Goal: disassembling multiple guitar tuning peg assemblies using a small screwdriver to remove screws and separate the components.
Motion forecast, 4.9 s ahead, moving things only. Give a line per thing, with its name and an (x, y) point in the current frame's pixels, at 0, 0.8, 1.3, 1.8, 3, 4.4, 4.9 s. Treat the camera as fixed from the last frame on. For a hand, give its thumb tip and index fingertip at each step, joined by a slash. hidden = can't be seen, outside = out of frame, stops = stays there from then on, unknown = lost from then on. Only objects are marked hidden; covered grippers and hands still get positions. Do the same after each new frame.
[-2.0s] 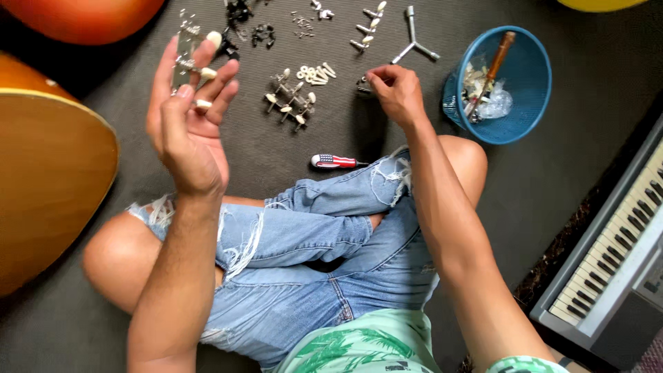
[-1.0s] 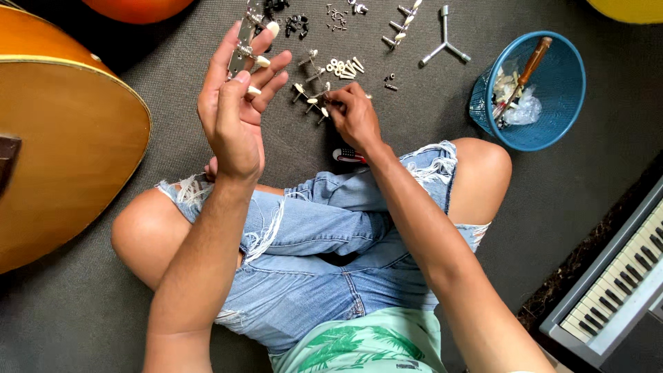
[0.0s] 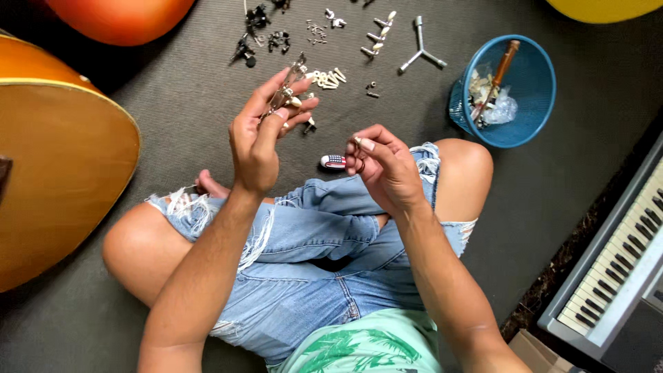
metal three-peg tuner strip with white knobs: (286, 93) (286, 95) (285, 92) (287, 94) (343, 166) (319, 125) (312, 118)
small metal tuner post: hidden hidden hidden hidden (359, 154) (401, 134) (386, 147)
left hand: (283, 111)/(288, 73) (284, 110)/(291, 71) (281, 110)/(289, 71) (285, 111)/(292, 72) (358, 174)/(377, 161) (322, 132)/(308, 109) (310, 123)/(294, 98)
right hand: (360, 144)/(357, 141) (376, 138)/(368, 133) (395, 89)/(390, 72) (393, 80)/(386, 73) (368, 143)/(356, 146) (412, 129)/(400, 121) (393, 148)/(381, 132)

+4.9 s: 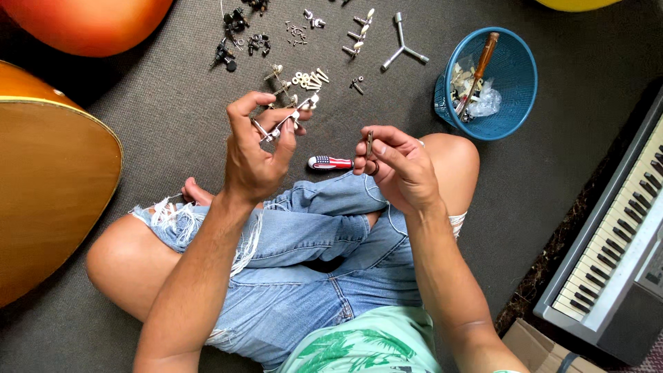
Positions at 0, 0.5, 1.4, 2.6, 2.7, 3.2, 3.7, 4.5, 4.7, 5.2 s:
metal three-peg tuner strip with white knobs: (290, 118) (292, 119) (292, 119) (285, 114) (285, 114) (316, 126) (336, 121) (314, 137) (310, 132) (301, 139)
small metal tuner post: (369, 144) (370, 149) (370, 150) (359, 87) stops
left hand: (289, 124)/(271, 99) (290, 125)/(275, 99) (293, 125)/(277, 101) (285, 121)/(270, 98) (285, 122)/(269, 94) (308, 151)/(299, 96) (321, 146)/(312, 102) (314, 131)/(317, 99) (308, 127)/(313, 94) (303, 120)/(301, 85)
right hand: (376, 145)/(364, 129) (377, 150)/(363, 133) (375, 154)/(371, 132) (362, 88)/(363, 85) (362, 88)/(362, 83) (337, 121)/(333, 102) (367, 123)/(363, 113) (329, 160)/(325, 153) (322, 165)/(318, 149) (324, 177)/(329, 160)

